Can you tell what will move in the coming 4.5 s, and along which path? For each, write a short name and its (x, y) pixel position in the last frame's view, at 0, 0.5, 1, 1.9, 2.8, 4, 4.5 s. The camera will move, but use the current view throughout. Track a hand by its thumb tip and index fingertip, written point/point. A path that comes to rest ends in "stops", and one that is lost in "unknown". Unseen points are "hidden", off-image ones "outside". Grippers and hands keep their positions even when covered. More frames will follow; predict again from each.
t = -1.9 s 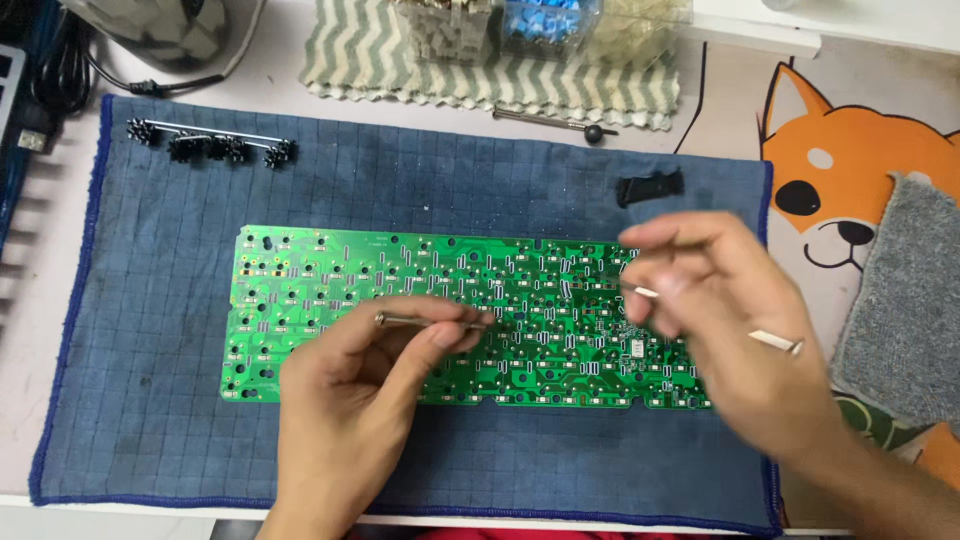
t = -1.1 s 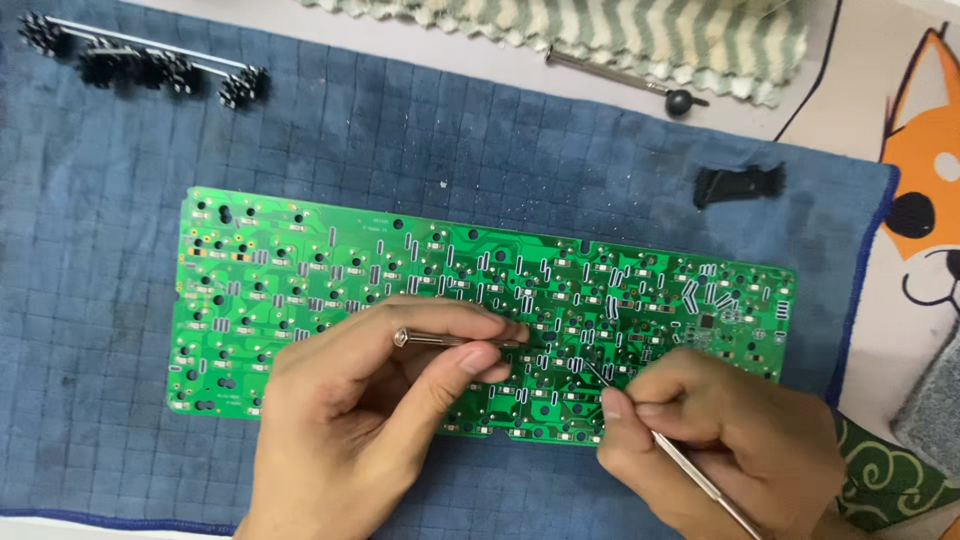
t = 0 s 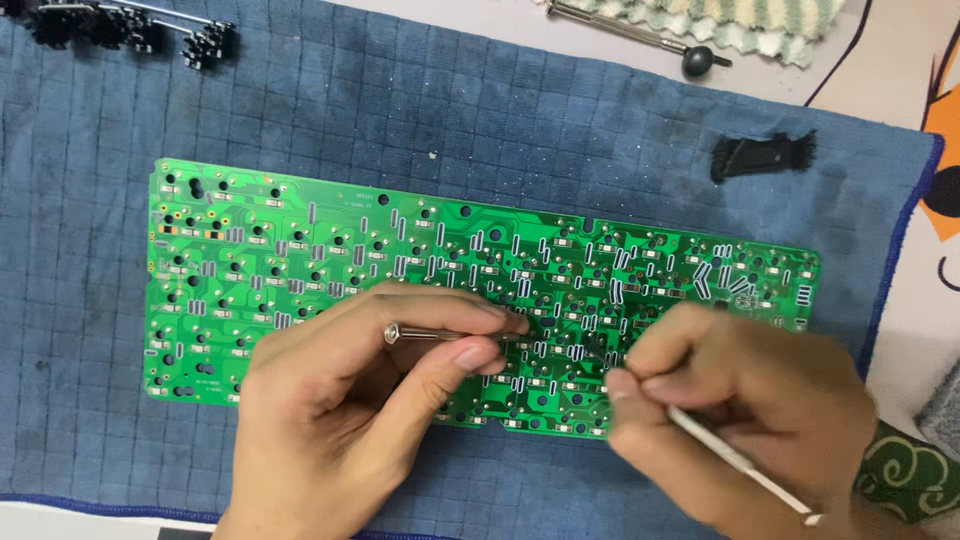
silver precision screwdriver with dark tip: (711, 441) (663, 437) (658, 440) (663, 440) (656, 439) (664, 442) (656, 436)
left hand: (484, 347)/(498, 331) (488, 350)/(502, 331) (489, 354)/(502, 329) (485, 351)/(501, 333) (488, 348)/(497, 329) (464, 333)/(497, 330) (457, 334)/(467, 296)
right hand: (612, 387)/(687, 408) (589, 369)/(653, 408) (584, 371)/(660, 420) (591, 372)/(669, 420) stops

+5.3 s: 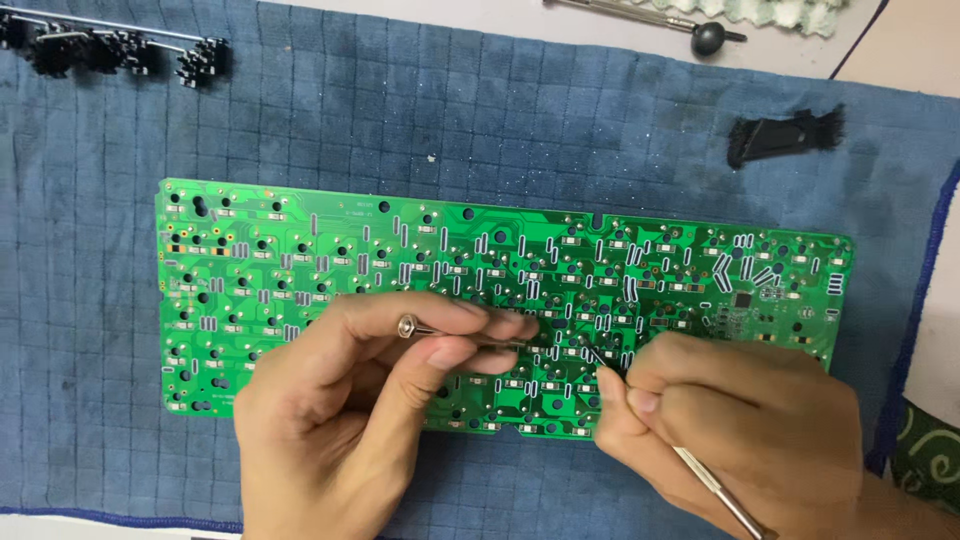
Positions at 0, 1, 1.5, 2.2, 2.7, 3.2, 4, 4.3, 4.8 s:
small silver precision screwdriver: (466, 336) (440, 329) (453, 334) (453, 330) (457, 332) stops
silver precision screwdriver with dark tip: (675, 445) (656, 435) (651, 439) (649, 437) (655, 436) (655, 444) (652, 445) (648, 436) (646, 438)
left hand: (458, 337)/(475, 321) (448, 332)/(479, 321) (464, 338)/(489, 327) (462, 335)/(489, 318) (467, 337)/(493, 319) (463, 341)/(491, 323) (469, 340)/(498, 330) stops
right hand: (602, 371)/(692, 421) (588, 373)/(674, 423) (589, 376)/(673, 425) (588, 371)/(667, 418) (590, 370)/(675, 425) (588, 373)/(669, 425) stops

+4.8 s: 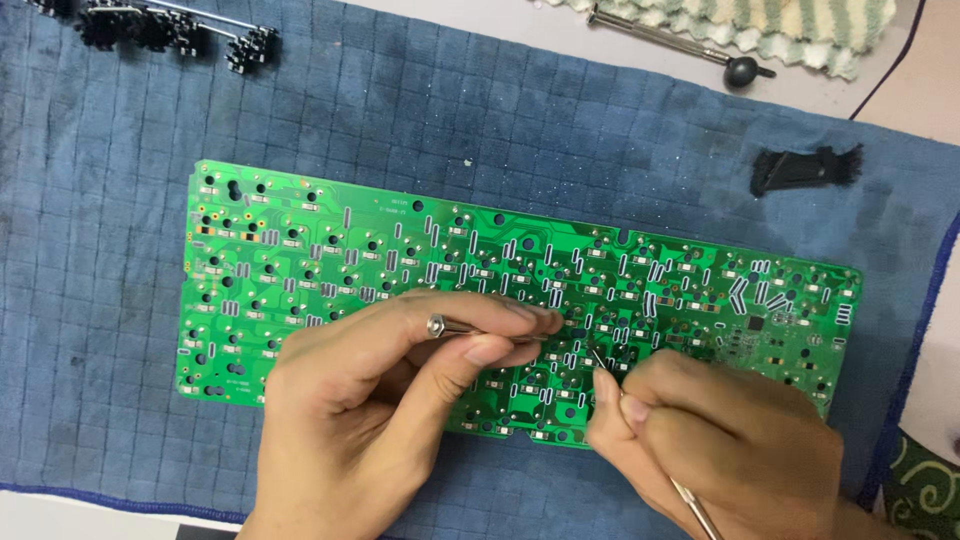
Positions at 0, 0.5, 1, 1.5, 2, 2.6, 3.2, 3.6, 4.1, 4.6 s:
silver precision screwdriver with dark tip: (658, 453) (660, 451) (660, 449) (664, 455) (832, 390) (748, 377) (706, 397) (705, 398) (702, 401) (712, 395)
left hand: (503, 337)/(527, 332) (502, 339)/(527, 333) (502, 334)/(529, 331) (499, 333)/(526, 332) (494, 332)/(521, 310) (503, 339)/(520, 319) (503, 339)/(515, 321) (505, 343)/(519, 321) (498, 335)/(509, 317) (496, 341)/(510, 323)
right hand: (599, 382)/(676, 440) (599, 378)/(678, 443) (598, 381)/(673, 438) (594, 379)/(669, 436) (721, 362)/(780, 359) (660, 357)/(670, 364) (608, 376)/(679, 397) (608, 371)/(697, 418) (601, 375)/(707, 419) (617, 369)/(721, 416)

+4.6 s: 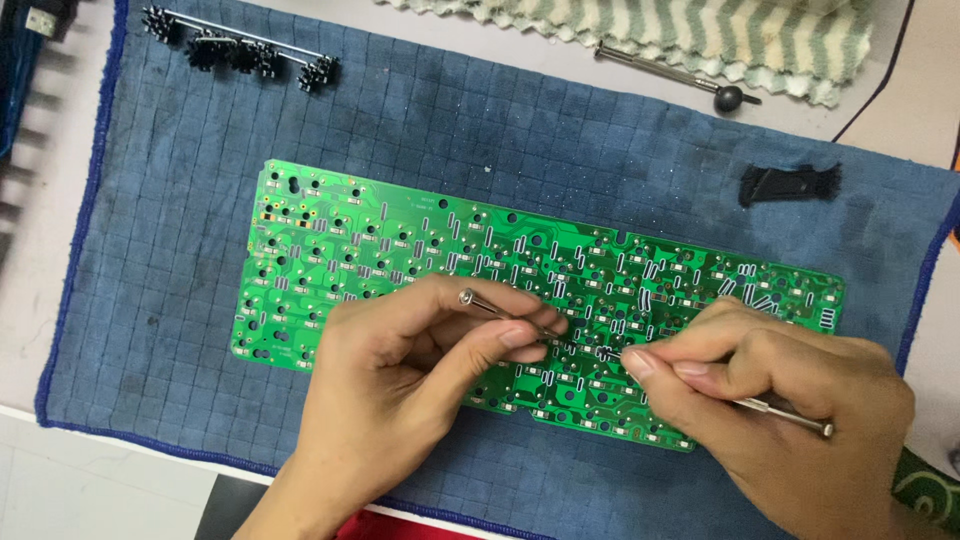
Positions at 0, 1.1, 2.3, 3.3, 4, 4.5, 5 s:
small silver precision screwdriver: (510, 318) (512, 324) (447, 300) outside hidden hidden outside
silver precision screwdriver with dark tip: (720, 393) (717, 394) (709, 395) outside outside outside outside
left hand: (524, 330)/(536, 316) (523, 337)/(538, 324) (455, 311)/(469, 295) outside unknown
right hand: (632, 367)/(727, 412) (629, 365)/(730, 421) (622, 373)/(715, 413) outside outside outside outside

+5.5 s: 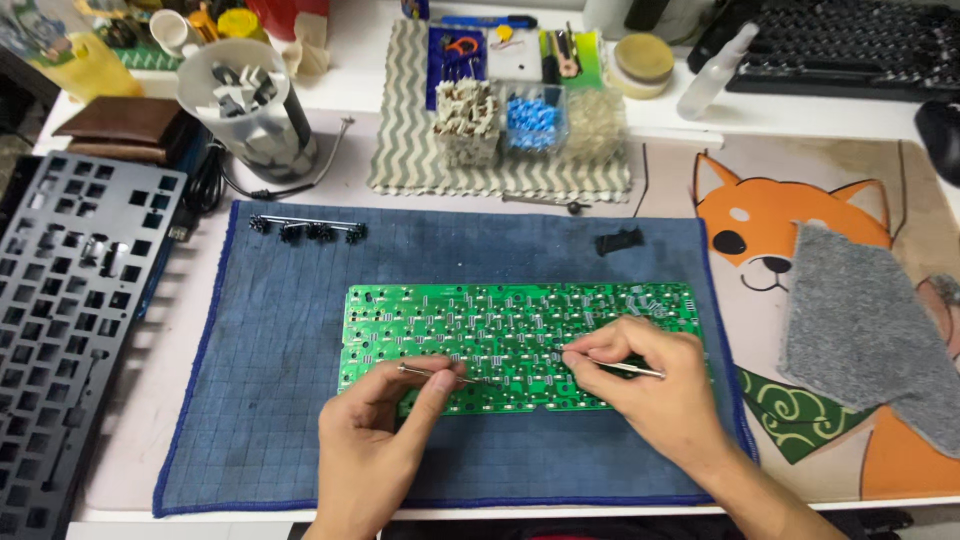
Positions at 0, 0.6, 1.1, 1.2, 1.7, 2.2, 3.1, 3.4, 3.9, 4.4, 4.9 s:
small silver precision screwdriver: (442, 375) (474, 322) (488, 295) (484, 294) (479, 295) (479, 295) (487, 296) (490, 297) stops
silver precision screwdriver with dark tip: (610, 364) (603, 330) (590, 323) (587, 323) (593, 342) (596, 342) (588, 327) stops
left hand: (448, 382)/(454, 374) (485, 324)/(489, 320) (493, 295)/(497, 292) (491, 295)/(494, 291) (485, 296)/(488, 291) (485, 297)/(487, 291) (493, 297)/(493, 294) (496, 297)/(497, 294) stops
right hand: (572, 358)/(611, 377) (563, 329)/(604, 337) (551, 323)/(589, 326) (550, 323)/(582, 325) (566, 346)/(568, 345) (568, 346)/(583, 346) (561, 334)/(582, 324) (561, 333)/(573, 323) (561, 326)/(581, 319) (559, 324)/(589, 321) (561, 325)/(589, 319)

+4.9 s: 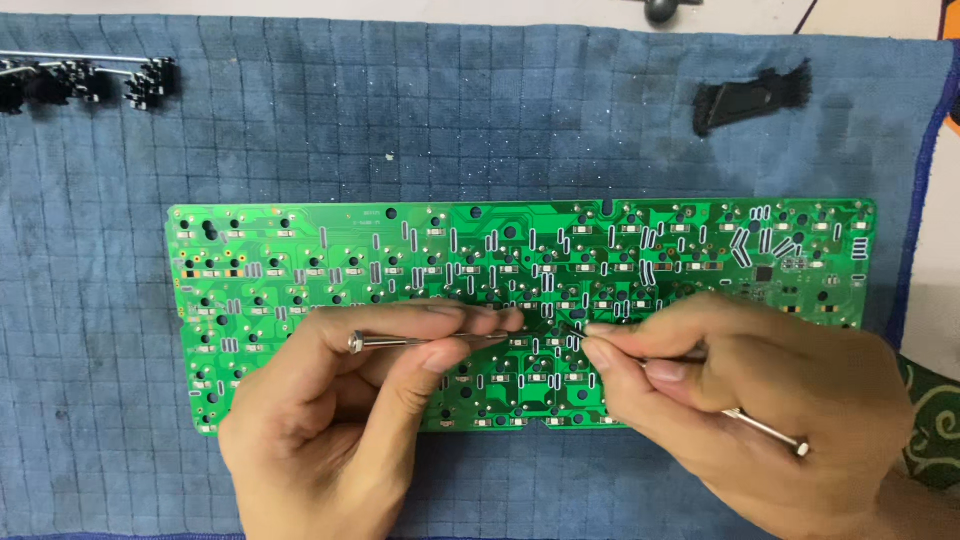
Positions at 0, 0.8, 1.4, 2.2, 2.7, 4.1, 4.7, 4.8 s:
small silver precision screwdriver: (434, 341) (405, 361) (402, 349) (417, 348) (424, 350) (423, 397) (439, 383) (441, 383)
silver precision screwdriver with dark tip: (687, 387) (686, 391) (666, 384) (663, 386) (674, 386) (707, 426) (715, 414) (715, 413)
left hand: (447, 344)/(450, 334) (419, 370)/(430, 349) (417, 361)/(423, 339) (434, 356)/(435, 338) (439, 352)/(442, 341) (438, 410)/(448, 391) (454, 393)/(460, 377) (453, 391)/(461, 377)
right hand: (601, 363)/(682, 390) (604, 364)/(602, 358) (589, 370)/(624, 387) (569, 359)/(653, 403) (580, 365)/(655, 394) (591, 396)/(745, 452) (599, 391)/(739, 433) (600, 388)/(743, 435)

